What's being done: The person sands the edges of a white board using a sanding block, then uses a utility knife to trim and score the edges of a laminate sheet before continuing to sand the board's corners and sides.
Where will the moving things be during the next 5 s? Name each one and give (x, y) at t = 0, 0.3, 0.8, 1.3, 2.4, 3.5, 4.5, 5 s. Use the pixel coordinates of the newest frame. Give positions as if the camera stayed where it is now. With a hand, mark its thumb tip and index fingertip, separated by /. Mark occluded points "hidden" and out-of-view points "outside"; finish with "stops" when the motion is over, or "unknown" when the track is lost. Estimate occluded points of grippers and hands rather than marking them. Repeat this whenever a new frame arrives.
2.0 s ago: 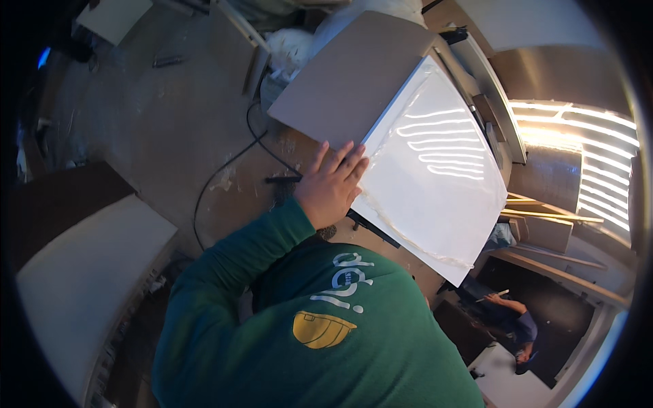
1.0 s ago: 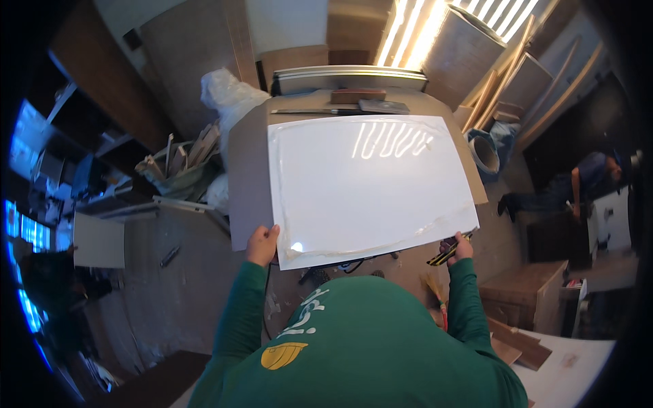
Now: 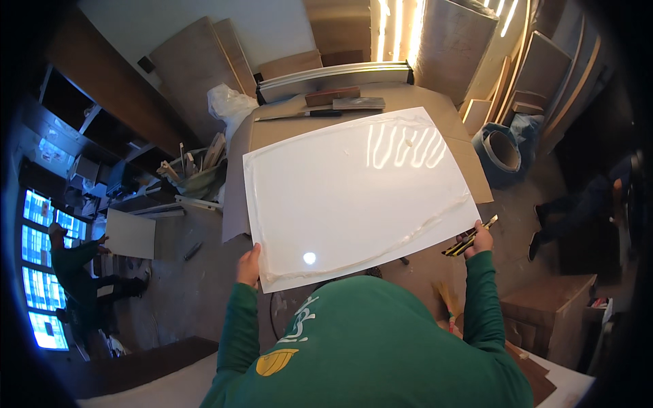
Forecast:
glossy white laminated board: (355, 192) (361, 194) (361, 193) (361, 198) (287, 230) (324, 222) (339, 216) (331, 223)
yellow and black utility knife: (468, 239) (470, 238) (471, 239) (477, 231) (389, 144) (450, 314) (420, 306) (390, 298)
left hand: (256, 243)/(265, 249) (262, 247)/(272, 254) (264, 240)/(272, 244) (269, 247)/(273, 257) (260, 325)/(268, 318) (349, 286)/(373, 287) (325, 220)/(325, 201) (333, 225)/(332, 198)
right hand: (478, 220)/(471, 221) (476, 217)/(470, 219) (476, 215)/(470, 218) (478, 211)/(475, 214) (372, 130)/(375, 136) (444, 313)/(446, 313) (425, 290)/(427, 288) (407, 282)/(408, 285)

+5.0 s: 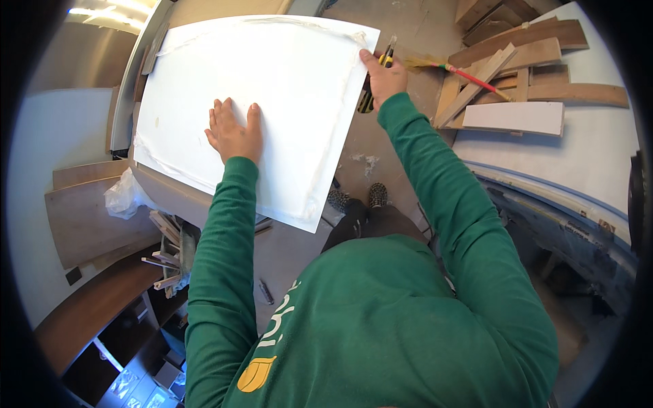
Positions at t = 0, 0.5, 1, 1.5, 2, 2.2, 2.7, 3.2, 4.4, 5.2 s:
yellow and black utility knife: (375, 80) (337, 177) (338, 220) (359, 147) (358, 178) (385, 134) (397, 51) (398, 47) (388, 49) (388, 42)
left hand: (253, 106)/(227, 99) (237, 103)/(219, 98) (238, 102)/(214, 93) (240, 102)/(217, 84) (228, 97)/(201, 93) (232, 98)/(204, 90) (236, 97)/(206, 91) stops
right hand: (363, 50)/(370, 54) (332, 148)/(319, 154) (323, 204)/(325, 211) (347, 130)/(341, 140) (353, 155)/(345, 162) (385, 112)/(374, 113) (386, 45)/(385, 35) (380, 31)/(378, 30) (385, 48)/(390, 49) (386, 40)/(389, 44)

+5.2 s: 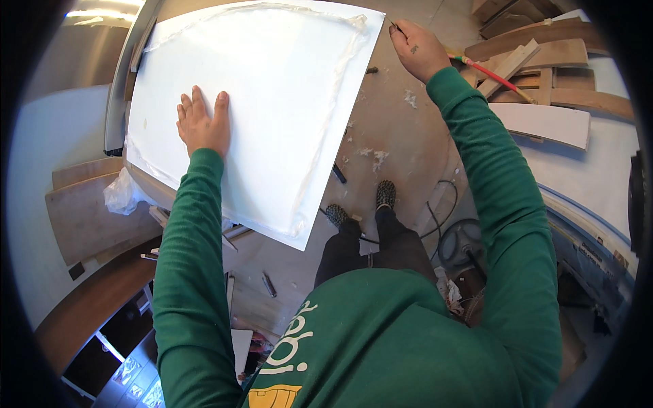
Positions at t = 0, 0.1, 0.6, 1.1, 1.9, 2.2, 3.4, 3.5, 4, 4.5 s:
yellow and black utility knife: (397, 30) (398, 26) (367, 90) (414, 66) (397, 28) (398, 29) (359, 150) (360, 176) (371, 166) (340, 225)
right hand: (394, 27)/(398, 32) (392, 26)/(396, 31) (367, 100)/(371, 96) (405, 36)/(401, 26) (398, 35)/(392, 18) (400, 39)/(394, 23) (366, 161)/(343, 142) (359, 188)/(334, 173) (362, 169)/(352, 151) (341, 233)/(316, 224)

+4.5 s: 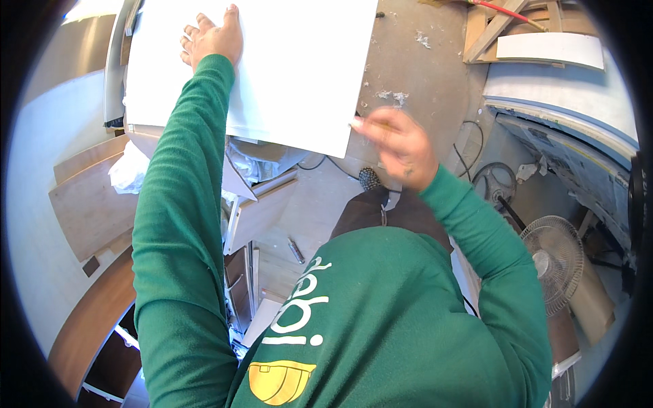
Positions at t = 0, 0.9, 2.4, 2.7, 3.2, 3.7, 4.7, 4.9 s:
yellow and black utility knife: (383, 128) (389, 68) (399, 102) (399, 45) (403, 95) (404, 81) (404, 51) (392, 136)
right hand: (384, 142)/(355, 124) (384, 77)/(373, 59) (390, 107)/(378, 90) (390, 45)/(380, 28) (388, 103)/(367, 86) outside (404, 59)/(380, 39) (386, 150)/(357, 135)

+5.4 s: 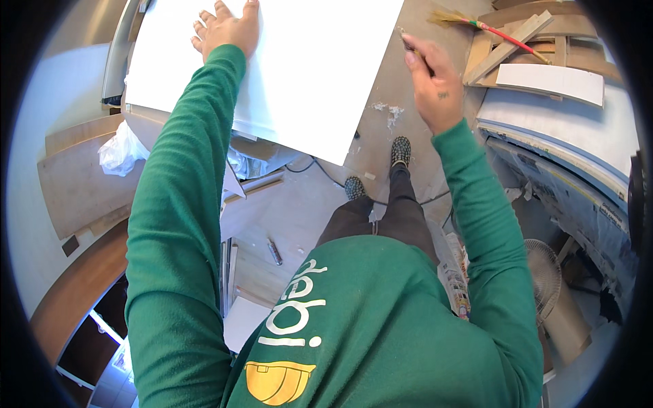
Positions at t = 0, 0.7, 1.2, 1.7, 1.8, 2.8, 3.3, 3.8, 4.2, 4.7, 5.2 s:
glossy white laminated board: (262, 34) (261, 32) (261, 31) (262, 29) (261, 28) (264, 23) (284, 14) (255, 27) (249, 26) (267, 33) (256, 24)
yellow and black utility knife: (418, 55) (371, 192) (353, 174) (369, 189) (358, 206) (419, 237) (568, 180) (401, 70) (390, 86) (420, 144) (470, 93)
left hand: (250, 2)/(214, 1) (250, 3)/(215, 3) (249, 2)/(214, 3) (250, 2)/(216, 2) (250, 3)/(216, 2) (246, 7)/(213, 8) (262, 3)/outside (235, 15)/(203, 14) (231, 15)/(201, 15) (243, 14)/(207, 13) (260, 6)/(222, 7)
right hand: (411, 59)/(404, 41) (364, 193)/(356, 177) (331, 175)/(346, 179) (344, 187)/(354, 140) (337, 209)/(348, 153) (290, 347)/(285, 316) (566, 200)/(571, 174) (385, 25)/(365, 37) (373, 44)/(356, 58) (422, 99)/(412, 109) (475, 70)/(467, 78)

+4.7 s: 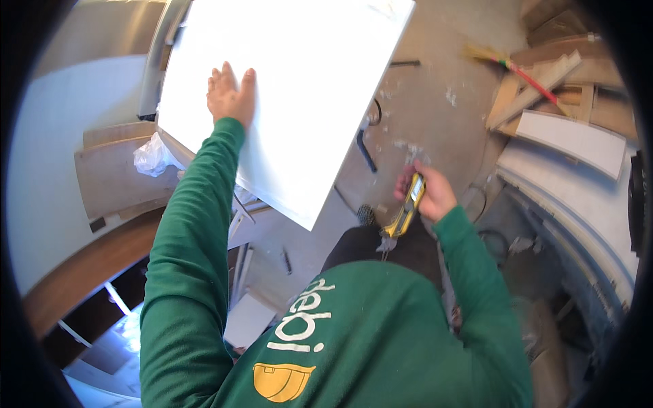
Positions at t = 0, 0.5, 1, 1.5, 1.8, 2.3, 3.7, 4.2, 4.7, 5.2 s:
glossy white laminated board: (276, 87) (264, 81) (244, 79) (243, 76) (245, 71) (246, 75) (264, 82) (282, 91) (281, 104) (280, 107)
yellow and black utility knife: (407, 204) (465, 160) (241, 13) (207, 58) (199, 65) stops
plywood sanding block: (178, 22) (178, 22) (178, 22) (178, 22) (178, 22) (178, 22) (368, 247) (322, 264) (317, 259) (316, 263)
left hand: (252, 71)/(224, 62) (265, 66)/(235, 59) (272, 66)/(260, 53) (276, 69)/(272, 51) (278, 71)/(275, 56) (277, 70)/(276, 55) (270, 71)/(258, 51) (402, 13)/outside (407, 13)/outside (413, 11)/outside
right hand: (418, 160)/(407, 169) (474, 136)/(463, 144) (256, 25)/(252, 6) (218, 58)/(212, 49) (193, 60)/(199, 48) (186, 15)/(202, 13) (363, 252)/(381, 227) (320, 256)/(343, 238) (318, 241)/(344, 233) (319, 243)/(344, 235)

